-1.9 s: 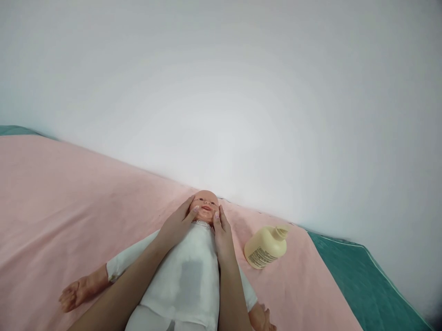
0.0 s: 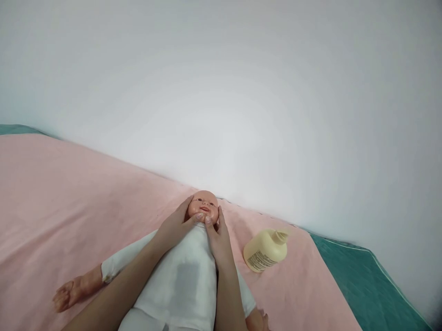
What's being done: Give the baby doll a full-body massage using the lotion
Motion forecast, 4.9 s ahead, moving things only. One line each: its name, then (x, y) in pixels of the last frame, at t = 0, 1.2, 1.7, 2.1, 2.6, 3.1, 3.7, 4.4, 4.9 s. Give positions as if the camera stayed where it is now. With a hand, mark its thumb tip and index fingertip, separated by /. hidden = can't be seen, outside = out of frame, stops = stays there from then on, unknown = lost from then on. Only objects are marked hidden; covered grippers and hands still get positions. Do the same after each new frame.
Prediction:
baby doll in white outfit: (186, 275) (185, 276) (187, 277) (187, 277) (186, 277) (186, 276) (187, 276) (183, 279) (183, 297)
left hand: (202, 211)/(195, 195) (194, 204)/(193, 195) (201, 215)/(194, 194) (196, 207)/(193, 194) (200, 208)/(194, 194) (201, 212)/(196, 195) (194, 204)/(192, 195) (194, 205)/(193, 195) (183, 201)/(185, 191)
right hand: (208, 214)/(220, 204) (216, 212)/(219, 204) (206, 216)/(220, 205) (216, 213)/(220, 204) (211, 213)/(221, 204) (209, 214)/(220, 205) (218, 212)/(220, 204) (217, 214)/(220, 206) (266, 245)/(258, 226)

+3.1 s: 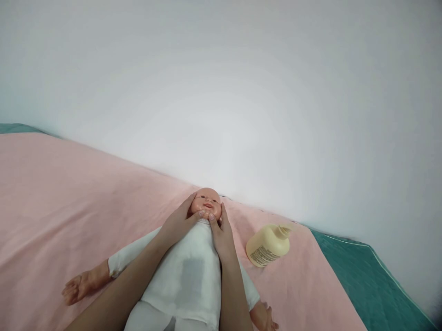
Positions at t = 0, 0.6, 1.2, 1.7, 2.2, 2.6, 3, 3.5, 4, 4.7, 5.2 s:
baby doll in white outfit: (191, 271) (192, 271) (188, 274) (190, 290) (190, 290) (190, 290) (190, 290) (190, 290) (190, 290) (169, 280) (185, 269)
left hand: (204, 209)/(198, 192) (197, 200)/(195, 192) (197, 202)/(196, 192) (187, 197)/(188, 188) (264, 213)/(254, 233) (285, 220)/(280, 212) (291, 228)/(286, 217) (270, 225)/(265, 233) (206, 294)/(214, 240) (193, 274)/(205, 241) (196, 276)/(210, 256)
right hand: (212, 211)/(222, 202) (221, 209)/(222, 201) (220, 211)/(222, 203) (270, 239)/(262, 221) (293, 250)/(296, 226) (288, 250)/(291, 224) (285, 250)/(285, 222) (290, 251)/(290, 225) (223, 242)/(201, 214) (239, 250)/(192, 228) unknown

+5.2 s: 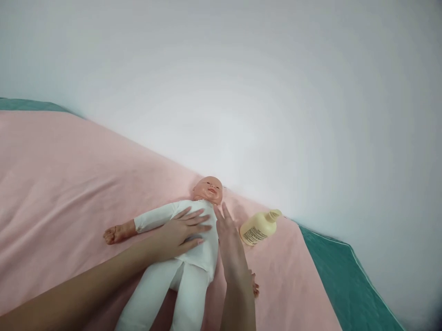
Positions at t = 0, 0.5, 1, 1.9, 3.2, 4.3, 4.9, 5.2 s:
left hand: (201, 238)/(212, 228) (180, 211)/(190, 203) (195, 219)/(201, 215) (196, 225)/(203, 210) (201, 249)/(208, 244) (173, 213)/(184, 201) (176, 211)/(186, 201) (193, 220)/(202, 209)

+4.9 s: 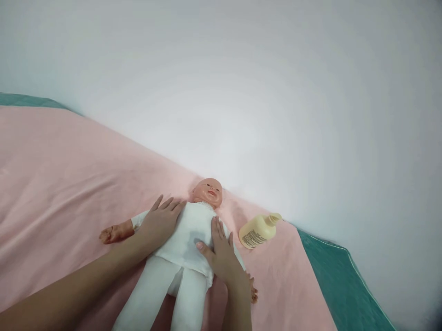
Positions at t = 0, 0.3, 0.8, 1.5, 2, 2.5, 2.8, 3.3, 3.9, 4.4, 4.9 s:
baby doll in white outfit: (191, 238) (191, 239) (192, 239) (191, 242) (192, 240) (192, 240) (189, 248) (189, 246) (189, 247) (191, 241) (190, 247)
left hand: (175, 213)/(185, 203) (192, 222)/(202, 212) (200, 266)/(212, 263) (194, 226)/(197, 207) (143, 203)/(133, 198) unknown
right hand: (197, 240)/(215, 218) (200, 259)/(219, 223) (200, 265)/(219, 225) (201, 264)/(217, 225) (251, 297)/(256, 288) (256, 281)/(258, 265) (259, 258)/(268, 236) (198, 263)/(202, 236) (255, 263)/(256, 245) (257, 272)/(257, 263) (230, 256)/(239, 232)

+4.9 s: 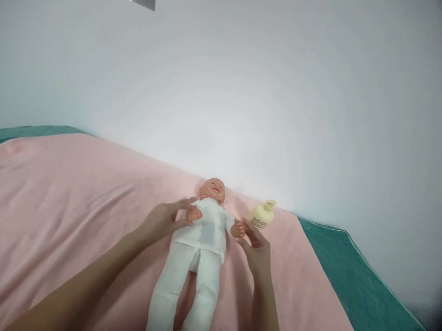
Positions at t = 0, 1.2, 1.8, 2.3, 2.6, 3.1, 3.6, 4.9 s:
left hand: (190, 217)/(194, 200) (140, 203)/(138, 202) (161, 189)/(159, 179) (194, 231)/(204, 224) (193, 231)/(204, 224) (160, 192)/(163, 184) (141, 201)/(144, 195) (192, 226)/(200, 224)
right hand: (236, 235)/(242, 218) (262, 257)/(261, 253) (260, 238)/(264, 230) (217, 238)/(216, 226) (215, 238)/(210, 229) (255, 238)/(258, 225) (259, 252)/(260, 247) (221, 238)/(219, 226)

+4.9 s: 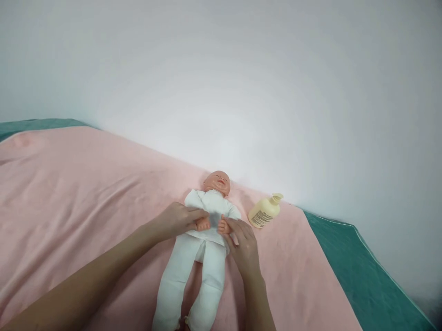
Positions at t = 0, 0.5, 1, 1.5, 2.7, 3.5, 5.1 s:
left hand: (198, 219)/(205, 216) (150, 193)/(149, 191) (153, 192)/(151, 185) (196, 214)/(199, 205) (150, 196)/(144, 192) (188, 197)/(188, 189) (151, 196)/(143, 195)
right hand: (226, 230)/(224, 219) (262, 236)/(267, 235) (263, 232)/(270, 229) (233, 229)/(235, 218) (261, 246)/(264, 240) (252, 231)/(257, 218) (266, 247)/(264, 240)

